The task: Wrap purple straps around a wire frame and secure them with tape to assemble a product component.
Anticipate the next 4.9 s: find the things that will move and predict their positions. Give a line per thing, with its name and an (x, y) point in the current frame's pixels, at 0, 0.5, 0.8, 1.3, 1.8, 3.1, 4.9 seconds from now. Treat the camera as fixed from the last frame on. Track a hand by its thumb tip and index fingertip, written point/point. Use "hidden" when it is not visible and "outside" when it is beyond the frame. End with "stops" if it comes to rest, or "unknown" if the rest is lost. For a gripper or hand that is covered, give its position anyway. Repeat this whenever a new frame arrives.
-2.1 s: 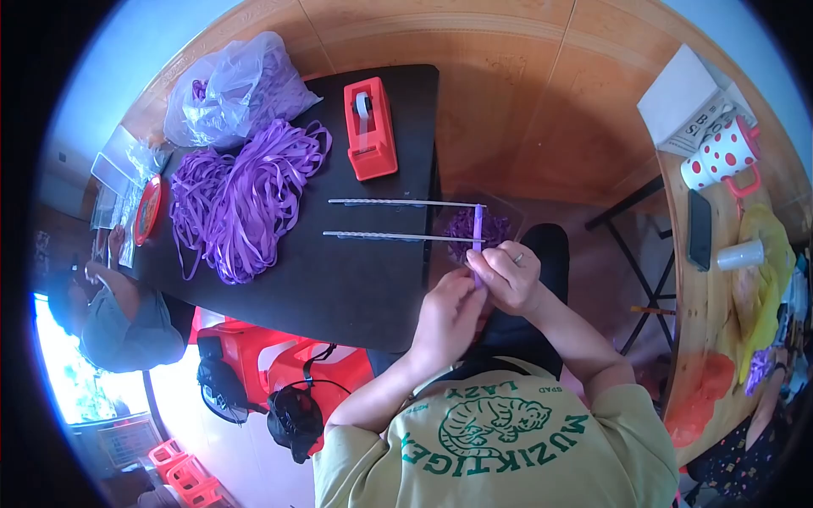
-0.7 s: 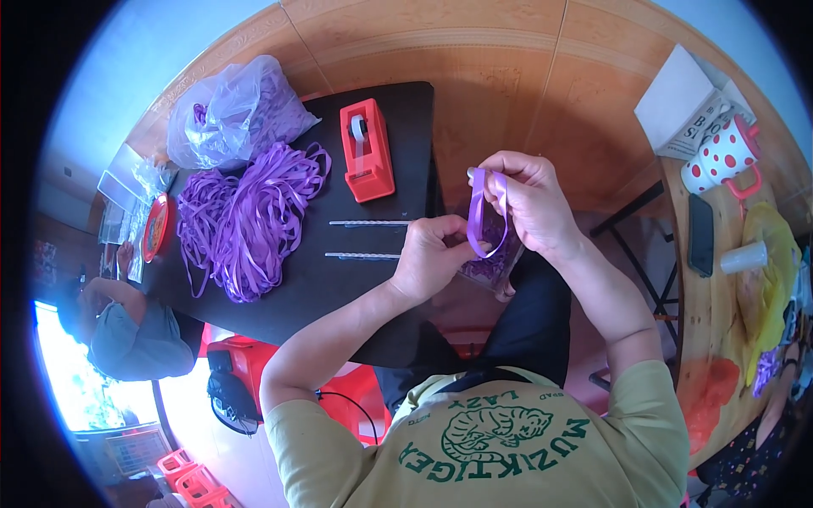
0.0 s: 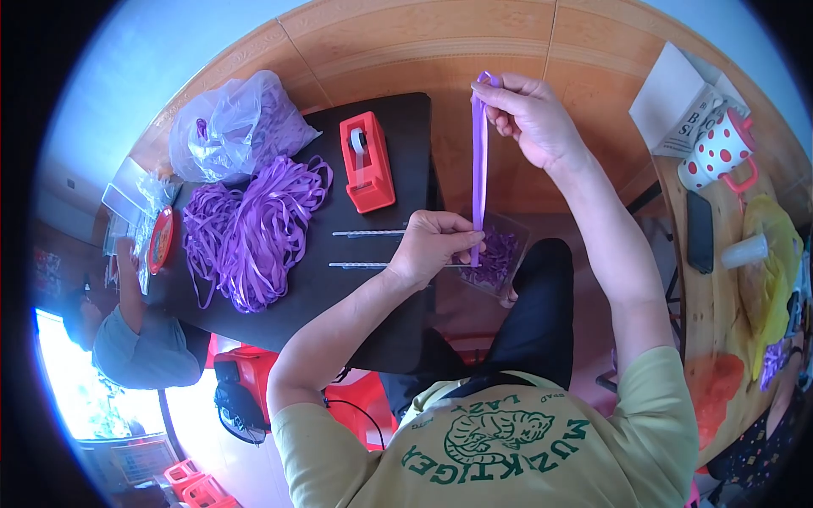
purple strap: (479, 178) (483, 182) (473, 219) (473, 217) (473, 248) (474, 261) (474, 229)
left hand: (480, 232)/(482, 241) (482, 216)/(481, 219) (478, 196)/(474, 199) (477, 193)/(475, 193) (469, 190)/(469, 179) (475, 275)/(478, 270) (499, 362)/(510, 360)
right hand: (480, 88)/(484, 100) (490, 76)/(482, 75) (508, 155)/(502, 147) (479, 226)/(473, 213) (479, 230)/(472, 223) (474, 309)/(471, 313) (463, 211)/(470, 218)

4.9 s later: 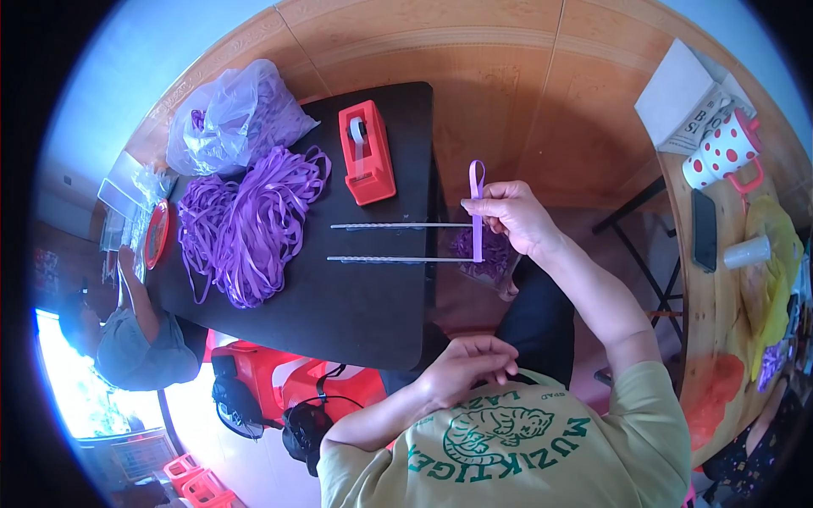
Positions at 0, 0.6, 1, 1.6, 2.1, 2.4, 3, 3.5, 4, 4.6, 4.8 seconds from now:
purple strap: (478, 222) (477, 222) (479, 236) (474, 243) stops
left hand: (503, 360)/(514, 357) (474, 246)/(477, 234) (469, 231)/(463, 208) (473, 254)/(480, 249) (471, 260)/(477, 249) (470, 261)/(475, 250) (469, 260)/(477, 253) (474, 262)/(478, 255) (483, 267)/(485, 265) (476, 264)/(484, 268) (475, 266)/(481, 267)
right hand: (466, 204)/(474, 211) (468, 198)/(473, 204) (471, 207)/(475, 214) (499, 259)/(496, 257) (483, 280)/(492, 270) (489, 269)/(489, 265) (485, 287)/(479, 276) (498, 293)/(492, 274) (499, 293)/(497, 278) (502, 290)/(500, 274) (510, 279)/(507, 263)

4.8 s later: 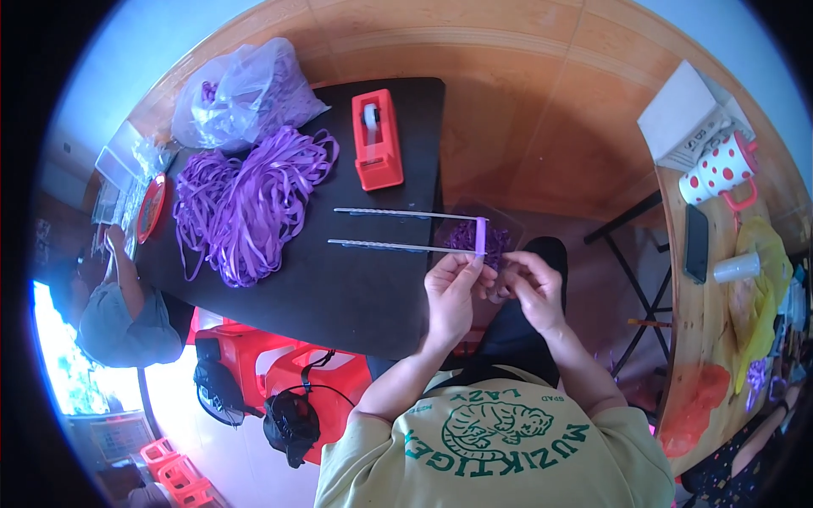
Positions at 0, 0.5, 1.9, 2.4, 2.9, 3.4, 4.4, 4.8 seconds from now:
piece of clear tape: hidden hidden (448, 167) (486, 241) (483, 238) (483, 237) hidden hidden
left hand: (476, 259)/(482, 261) (483, 256)/(491, 260) (475, 256)/(485, 261) (461, 233)/(475, 243) (472, 231)/(480, 232) (469, 236)/(474, 235) (473, 250)/(483, 252) (476, 250)/(483, 248)
right hand: (509, 275)/(507, 259) (387, 140)/(390, 148) (456, 182)/(456, 184) (495, 236)/(497, 244) (495, 235)/(492, 244) (495, 241)/(497, 245) (482, 250)/(471, 248) (466, 240)/(452, 241)

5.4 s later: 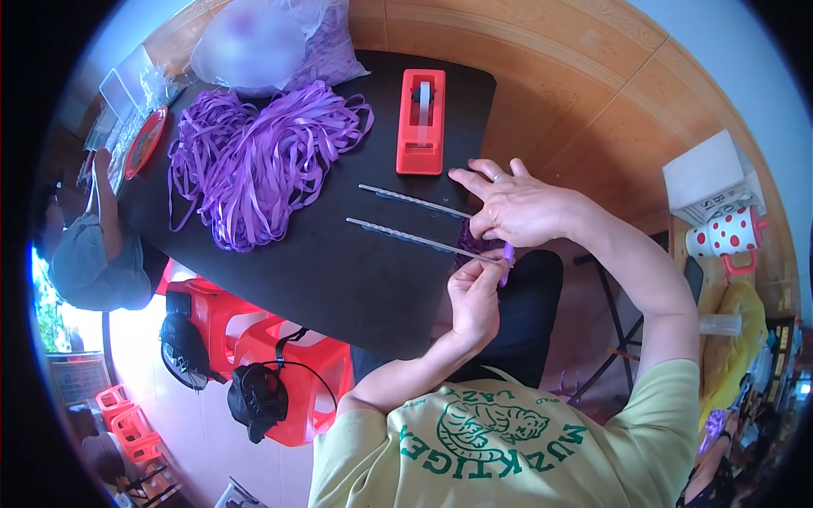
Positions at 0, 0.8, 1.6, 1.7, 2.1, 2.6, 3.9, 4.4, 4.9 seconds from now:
purple strap: (507, 260) (506, 260) (506, 261) (505, 261) (505, 262) (502, 254) (501, 253) (508, 252) (552, 251)
left hand: (502, 262)/(505, 273) (503, 262)/(505, 274) (502, 260)/(505, 267) (501, 258)/(505, 268) (497, 261)/(502, 264) (491, 263)/(499, 260) (493, 262)/(497, 267) (516, 346)/(529, 330) (285, 215)/(288, 200)
right hand: (494, 237)/(490, 239) (496, 242)/(505, 242) (505, 250)/(511, 245) (506, 250)/(511, 246) (507, 249)/(512, 248) (519, 257)/(517, 250) (512, 229)/(489, 239) (511, 239)/(504, 251) (561, 242)/(551, 247)

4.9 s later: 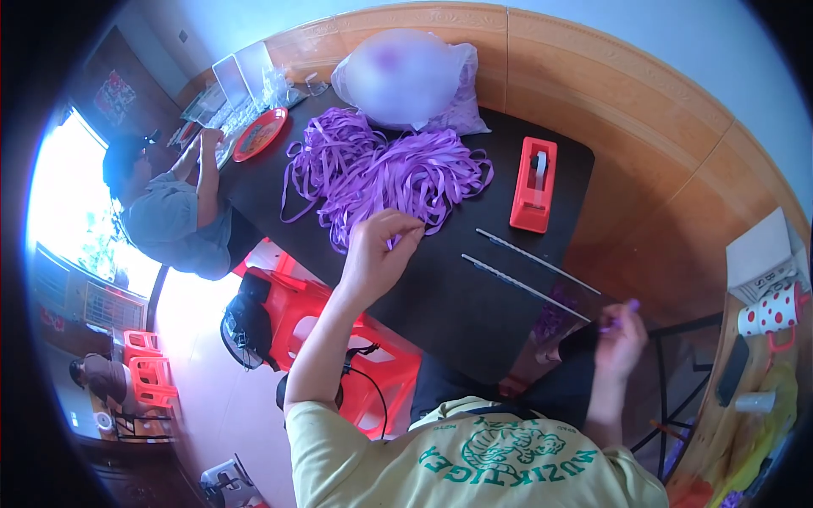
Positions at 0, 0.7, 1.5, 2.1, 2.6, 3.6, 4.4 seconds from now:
purple strap: hidden hidden (581, 315) (577, 364) (589, 294) (580, 301) (580, 306)
left hand: (416, 235)/(420, 224) (475, 211)/(475, 204) (526, 298)/(526, 303) (568, 374)/(573, 374) (581, 316)/(581, 313) (575, 314)/(578, 310) (574, 323)/(576, 326)
right hand: (631, 307)/(622, 310) (623, 287)/(624, 281) (649, 347)/(656, 336) (602, 353)/(603, 349) (606, 278)/(609, 277) (563, 338)/(560, 328) (571, 350)/(570, 343)

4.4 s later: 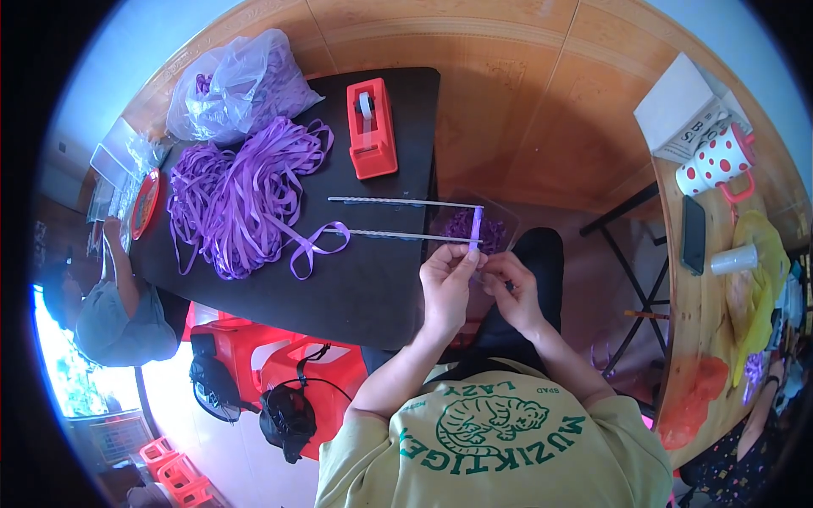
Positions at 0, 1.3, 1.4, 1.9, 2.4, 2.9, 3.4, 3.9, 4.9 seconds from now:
purple strap: (476, 230) (481, 204) (478, 208) (475, 224) (476, 227) (474, 238) (476, 237) (492, 225) (475, 228)
left hand: (473, 250)/(478, 252) (452, 206)/(473, 189) (470, 257)/(488, 243) (464, 232)/(460, 215) (471, 233)/(477, 223) (473, 268)/(480, 265) (473, 275)/(479, 277) (464, 275)/(476, 271) (473, 230)/(478, 219)
right hand: (490, 278)/(484, 271) (469, 186)/(477, 194) (469, 185)/(476, 192) (469, 197)/(476, 200) (470, 229)/(468, 233) (495, 254)/(492, 242) (481, 264)/(477, 257) (476, 220)/(483, 221) (472, 224)/(468, 225)

